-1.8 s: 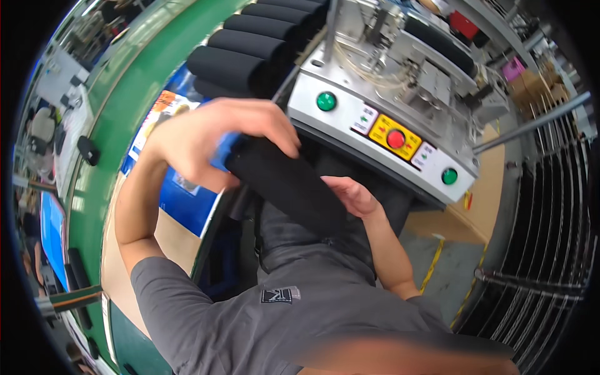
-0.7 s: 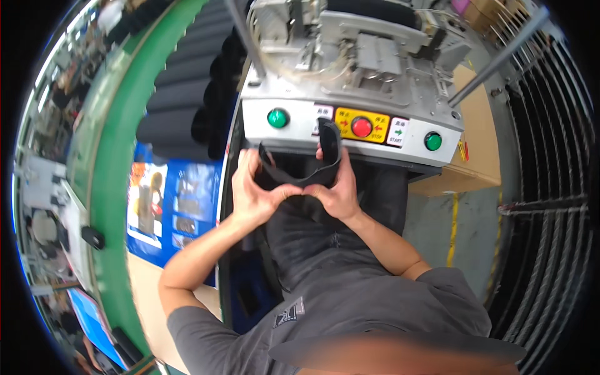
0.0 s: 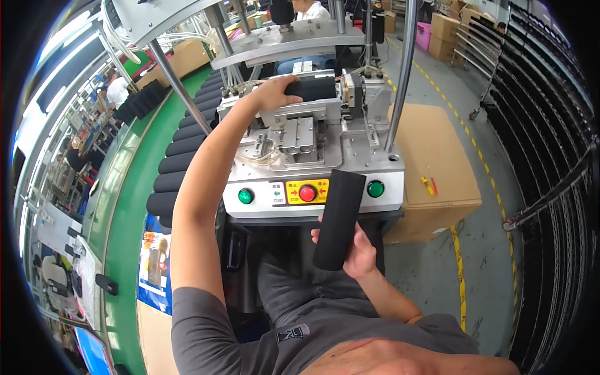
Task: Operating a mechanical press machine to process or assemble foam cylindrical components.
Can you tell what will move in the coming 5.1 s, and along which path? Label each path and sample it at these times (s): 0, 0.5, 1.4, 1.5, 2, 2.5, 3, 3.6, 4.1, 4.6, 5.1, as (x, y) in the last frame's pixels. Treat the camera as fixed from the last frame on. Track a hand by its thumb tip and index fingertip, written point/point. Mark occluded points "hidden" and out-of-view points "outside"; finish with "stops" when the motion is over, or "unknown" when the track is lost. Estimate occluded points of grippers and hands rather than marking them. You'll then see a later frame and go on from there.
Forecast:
black fabric-covered cylindrical sleeve: (339, 220) (385, 191) (294, 87) (293, 88) (295, 90) (303, 86) (297, 94) stops
black fabric-covered cylindrical sleeve: (305, 90) (281, 175) (287, 253) (286, 255) (287, 257) (284, 250) (256, 228) stops
left hand: (298, 100)/(298, 84) (271, 199)/(268, 157) (277, 268)/(281, 246) (276, 268)/(280, 247) (275, 271)/(280, 250) (272, 261)/(277, 236) (253, 243)/(251, 217) (246, 235)/(242, 211) (247, 235)/(243, 212) (249, 236)/(244, 211) (254, 240)/(247, 212)
right hand: (358, 236)/(332, 212) (404, 219)/(382, 187) (314, 93)/(304, 74) (313, 91)/(304, 73) (311, 90)/(304, 77) (309, 92)/(308, 80) (376, 166)/(376, 147) (289, 225)/(283, 216) (279, 219)/(275, 214) (287, 216)/(283, 210) (281, 216)/(280, 209)

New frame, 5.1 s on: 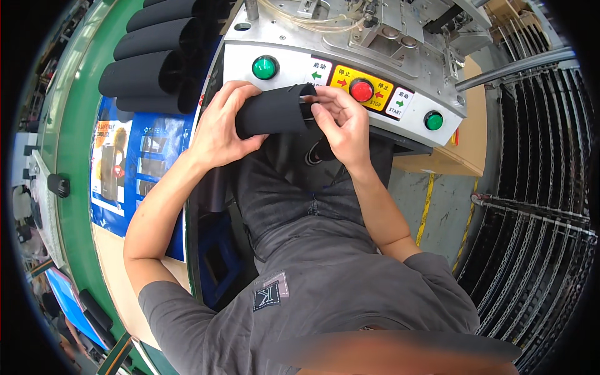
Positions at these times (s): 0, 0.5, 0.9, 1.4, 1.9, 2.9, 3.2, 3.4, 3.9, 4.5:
black fabric-covered cylindrical sleeve: (270, 111) (270, 113) (261, 103) (229, 91) (245, 103) (149, 137) (148, 134) (139, 134) stops
black fabric-covered cylindrical sleeve: (58, 185) (58, 185) (58, 185) (58, 185) (58, 185) (58, 185) (58, 185) (58, 185) (60, 166) (50, 151)
left hand: (257, 133)/(259, 93) (259, 135)/(261, 95) (257, 129)/(257, 87) (218, 82)/(255, 72) (246, 116)/(255, 82) (148, 149)/(147, 109) (145, 145)/(144, 105) (111, 144)/(95, 118) (68, 170)/(66, 181) (58, 183)/(60, 177)
right hand: (312, 109)/(312, 100) (313, 104)/(314, 95) (331, 99)/(319, 98) (249, 152)/(236, 169) (273, 142)/(267, 142) (284, 162)/(282, 154) (287, 163)/(287, 156) (293, 163)/(294, 156) (303, 168)/(302, 161) (289, 167)/(285, 158)

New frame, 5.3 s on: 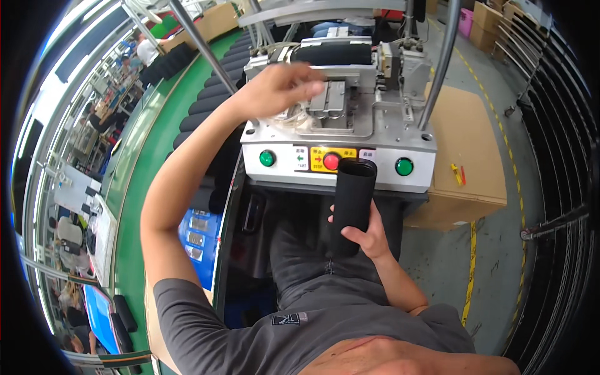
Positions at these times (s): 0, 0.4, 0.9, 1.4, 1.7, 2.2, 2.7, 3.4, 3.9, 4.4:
black fabric-covered cylindrical sleeve: (333, 54) (337, 54) (291, 211) (298, 231) (296, 230) (298, 230) (299, 231) (295, 232) (294, 234) (278, 196)
black fabric-covered cylindrical sleeve: (352, 206) (381, 209) (395, 116) (333, 49) (333, 52) (334, 50) (336, 51) (337, 53) (333, 52) (340, 61)
left hand: (317, 96)/(316, 83) (340, 61)/(343, 37) (288, 226)/(294, 191) (288, 239)/(296, 215) (288, 238)/(295, 215) (288, 240)/(296, 216) (287, 242)/(296, 218) (284, 241)/(293, 217) (281, 242)/(292, 218) (279, 215)/(276, 185)
right hand: (337, 232)/(343, 197) (384, 226)/(372, 196) (393, 153)/(408, 104) (349, 53)/(338, 28) (347, 56)/(335, 37) (347, 55)/(338, 36) (346, 57)/(338, 39) (338, 57)/(332, 40) (333, 61)/(333, 50) (372, 89)/(373, 66)

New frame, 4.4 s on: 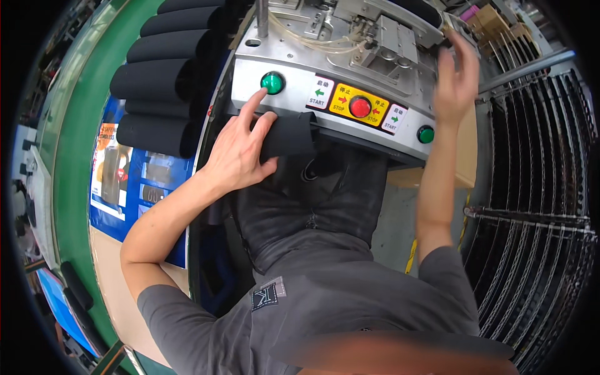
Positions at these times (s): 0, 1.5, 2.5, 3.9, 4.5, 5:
black fabric-covered cylindrical sleeve: (274, 136) (280, 137) (278, 135) (277, 145) stops
left hand: (269, 160)/(277, 121) (267, 151)/(280, 121) (264, 144)/(281, 124) (270, 144)/(285, 124) (272, 144)/(293, 128) (269, 143)/(293, 125)
right hand: (438, 55)/(447, 35) (319, 138)/(320, 134) (317, 154)/(302, 146) (335, 154)/(310, 138) (317, 161)/(302, 152) (323, 154)/(300, 153)

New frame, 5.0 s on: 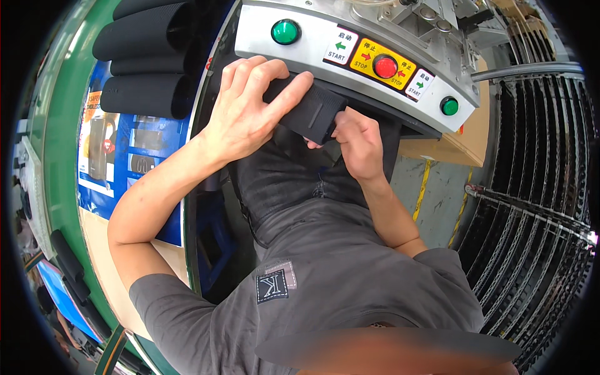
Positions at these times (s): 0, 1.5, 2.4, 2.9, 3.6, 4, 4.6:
black fabric-covered cylindrical sleeve: (292, 103) (297, 107) (287, 117) outside (314, 9) outside outside
left hand: (277, 99)/(309, 79) (275, 131)/(303, 85) (283, 161)/(313, 99) outside outside outside outside
right hand: (341, 115)/(315, 112) (332, 100)/(332, 98) (409, 111)/(407, 101) (358, 88)/(328, 109) (345, 73)/(334, 87) (338, 78)/(337, 90) (352, 58)/(329, 63)

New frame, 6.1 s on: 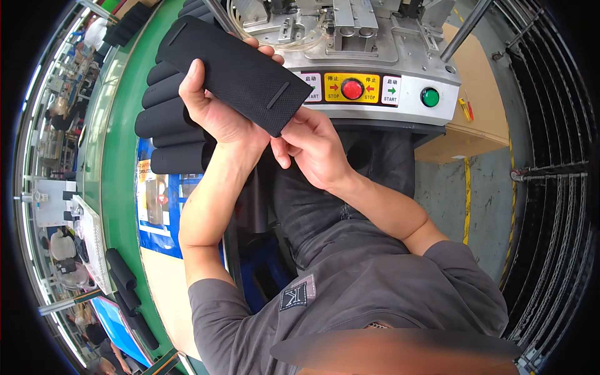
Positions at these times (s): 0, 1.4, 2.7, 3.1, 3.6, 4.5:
black fabric-covered cylindrical sleeve: (234, 75) (253, 65) (262, 69) (263, 66) (265, 68) (261, 61)
left hand: (190, 69)/(234, 35) (212, 50)/(249, 45) (238, 40)/(273, 39) (235, 36)/(263, 37) (239, 38)/(265, 37) (229, 38)/(254, 36)
right hand: (279, 121)/(274, 130) (302, 89)/(300, 101) (316, 89)/(317, 102) (322, 79)/(321, 90) (317, 78)/(319, 82) (304, 63)/(302, 59)

